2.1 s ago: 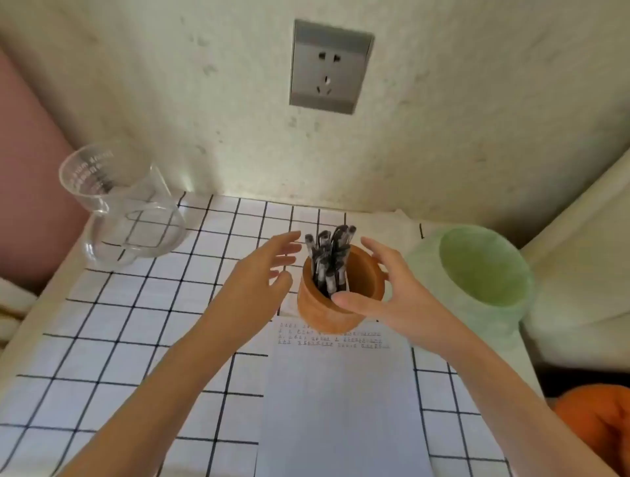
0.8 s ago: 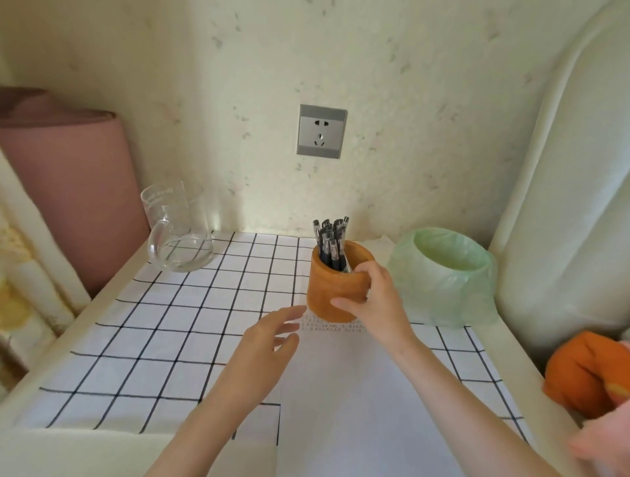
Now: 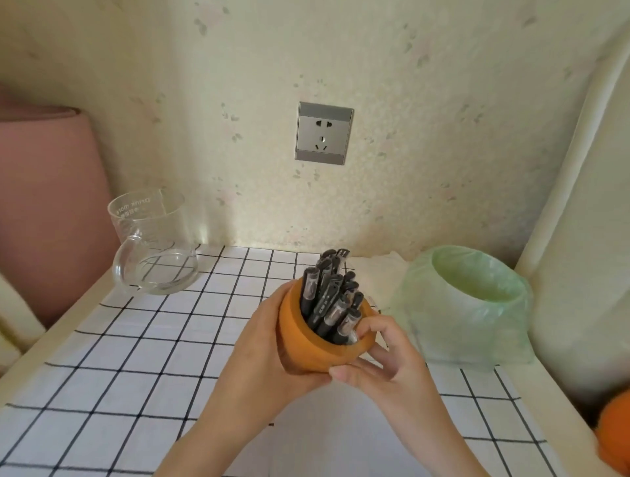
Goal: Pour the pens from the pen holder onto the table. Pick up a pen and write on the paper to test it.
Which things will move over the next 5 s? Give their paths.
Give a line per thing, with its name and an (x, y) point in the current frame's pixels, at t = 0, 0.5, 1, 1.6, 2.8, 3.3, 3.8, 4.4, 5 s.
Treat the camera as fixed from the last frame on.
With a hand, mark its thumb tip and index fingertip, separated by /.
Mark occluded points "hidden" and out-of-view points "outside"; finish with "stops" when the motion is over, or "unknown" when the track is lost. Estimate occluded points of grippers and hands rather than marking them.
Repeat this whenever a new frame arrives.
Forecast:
orange wooden pen holder: (323, 329) (289, 328) (292, 338) (282, 352) (266, 290) (274, 298) (301, 307) (343, 284) (337, 288)
bunch of black pens: (332, 298) (350, 337) (349, 355) (343, 392) (331, 359) (310, 401) (331, 415) (331, 415) (328, 406)
left hand: (342, 383)/(306, 284) (288, 354)/(308, 290) (304, 385)/(314, 307) (268, 321)/(274, 323) (283, 295)/(248, 260) (263, 285)/(270, 275) (255, 290)/(317, 309) (318, 351)/(318, 330) (328, 428)/(330, 346)
right hand: (326, 378)/(350, 337) (326, 340)/(338, 302) (338, 350)/(338, 337) (331, 388)/(325, 358) (325, 377)/(322, 352) (289, 424)/(306, 335) (308, 372)/(329, 292) (312, 294)/(372, 254) (324, 293)/(379, 273)

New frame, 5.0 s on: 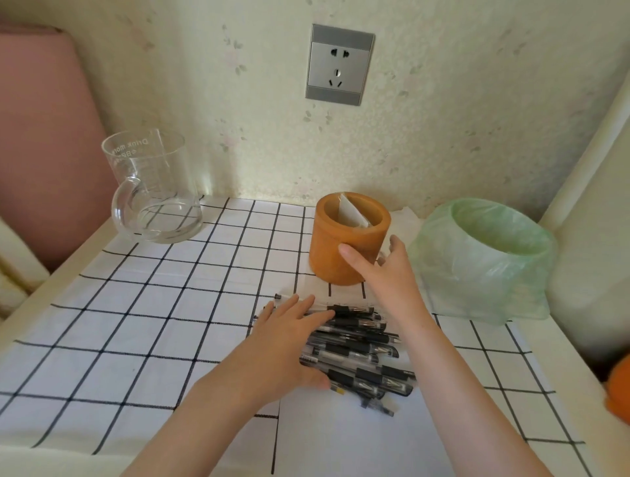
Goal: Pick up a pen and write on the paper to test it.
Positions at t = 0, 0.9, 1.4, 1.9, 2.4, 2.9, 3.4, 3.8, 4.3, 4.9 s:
bunch of black pens: (339, 352) (333, 341) (332, 339) (317, 333) (293, 335) (264, 329) (247, 333) (237, 333) (229, 332) (231, 327)
white sheet of paper: (354, 418) (354, 418) (354, 418) (354, 418) (354, 418) (354, 418) (357, 409) (370, 401) (374, 396) (381, 397)
left hand: (337, 374)/(340, 296) (331, 351)/(317, 287) (347, 379)/(327, 282) (326, 362)/(313, 320) (328, 361)/(296, 287) (301, 354)/(312, 318) (289, 329)/(276, 279) (305, 349)/(294, 325) (307, 326)/(289, 282) (281, 304)/(265, 295)
right hand: (335, 242)/(393, 226) (343, 395)/(353, 300) (355, 372)/(342, 306) (359, 357)/(351, 306) (337, 331)/(333, 287) (338, 359)/(343, 309) (350, 374)/(357, 316) (356, 376)/(362, 317) (364, 376)/(370, 315) (365, 383)/(364, 317)

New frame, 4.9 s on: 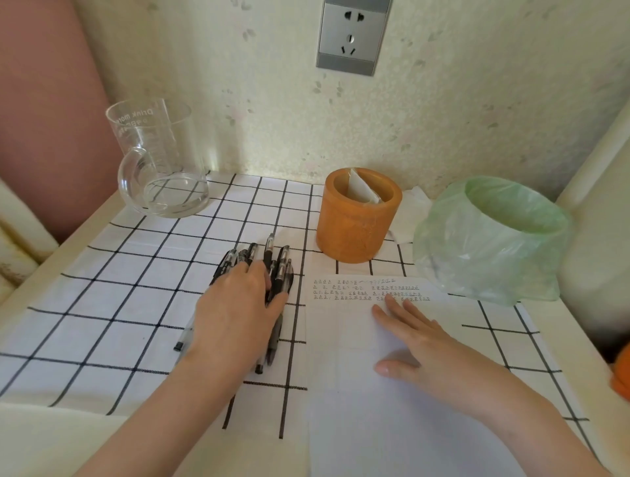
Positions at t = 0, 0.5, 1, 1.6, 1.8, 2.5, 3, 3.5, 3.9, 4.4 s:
white sheet of paper: (389, 369) (400, 367) (395, 378) (395, 378) (395, 378) (395, 378) (395, 378) (402, 379) (418, 377) (416, 377)
capped black gel pen: hidden hidden (368, 318) (378, 267) (379, 271) (374, 275) (375, 273) (360, 316) (372, 325) (382, 287)
left hand: (289, 278)/(272, 270) (290, 280)/(276, 282) (336, 278)/(339, 317) (344, 291)/(348, 296) (350, 288)/(340, 297) (342, 291)/(346, 284) (357, 295)/(358, 284) (347, 357)/(340, 300) (345, 360)/(340, 300) (346, 355)/(336, 302)
right hand: (371, 357)/(371, 294) (373, 324)/(367, 277) (336, 307)/(327, 295) (335, 274)/(341, 284) (337, 275)/(344, 293) (337, 273)/(350, 284) (346, 270)/(362, 282) (346, 322)/(326, 292) (345, 333)/(331, 306) (331, 267)/(347, 300)

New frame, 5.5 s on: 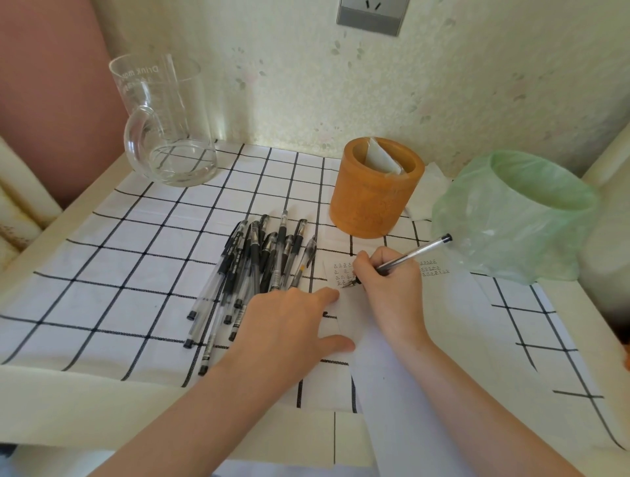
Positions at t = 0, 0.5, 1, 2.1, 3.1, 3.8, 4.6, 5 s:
capped black gel pen: (397, 262) (396, 260) (396, 262) (397, 263) (404, 265) (386, 269) (380, 273) (379, 260)
left hand: (363, 327)/(347, 272) (363, 325)/(347, 273) (364, 325)/(348, 271) (363, 327)/(349, 273) (350, 285)/(335, 216) (353, 287)/(345, 288) (341, 286)/(352, 303) (349, 266)/(355, 288)
right hand: (358, 255)/(373, 281) (358, 258)/(374, 280) (357, 260)/(372, 281) (352, 256)/(372, 281) (372, 243)/(393, 272) (362, 250)/(370, 275) (368, 260)/(348, 277) (374, 240)/(354, 258)

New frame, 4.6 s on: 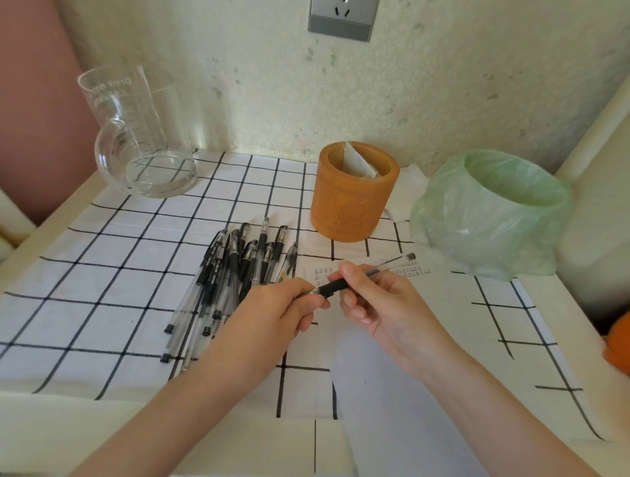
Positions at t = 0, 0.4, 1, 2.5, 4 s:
capped black gel pen: (356, 277) (355, 264) (351, 243) stops
gray retractable pen: (286, 266) (286, 266) (281, 274) (364, 241) (383, 262)
left hand: (319, 292)/(331, 309) (325, 271)/(332, 294) (299, 279)/(277, 266) (300, 349)/(321, 322) (322, 320)/(340, 292)
right hand: (343, 264)/(325, 282) (349, 245)/(330, 263) (362, 244)/(345, 252) (396, 226)/(357, 231) (343, 256)/(349, 281)

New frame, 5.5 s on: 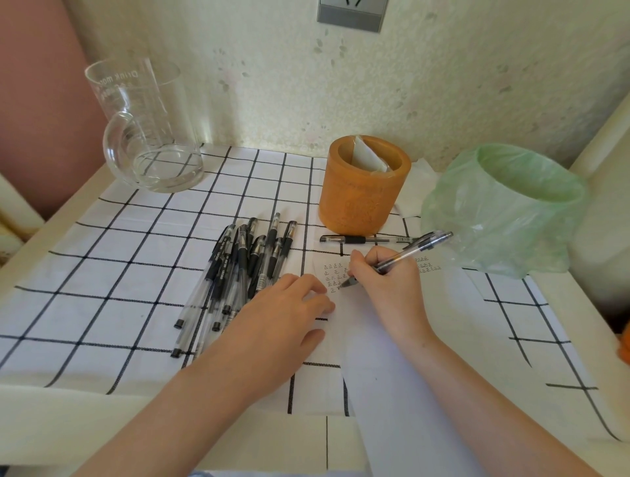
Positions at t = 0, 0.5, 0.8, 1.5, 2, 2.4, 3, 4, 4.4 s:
gray retractable pen: (396, 259) (393, 259) (395, 258) (409, 259) (405, 285) (404, 277) (372, 245) (372, 245) hidden
clear pen with black grip: (282, 254) (282, 254) (282, 254) (282, 254) (282, 254) (282, 254) (282, 254) (293, 259) (368, 243)
left hand: (334, 317)/(350, 288) (336, 315)/(352, 286) (335, 315)/(351, 286) (336, 316)/(350, 287) (337, 316)/(354, 284) (338, 315)/(354, 283) (328, 325)/(341, 298) (289, 275)/(274, 283) (338, 244)/(343, 253)
right hand: (352, 255)/(363, 280) (353, 259)/(369, 282) (356, 260)/(369, 281) (424, 200)/(388, 233) (426, 213)/(431, 252) (400, 227)/(400, 241) (374, 250)/(358, 248) (366, 263)/(345, 244) (342, 247)/(335, 247)

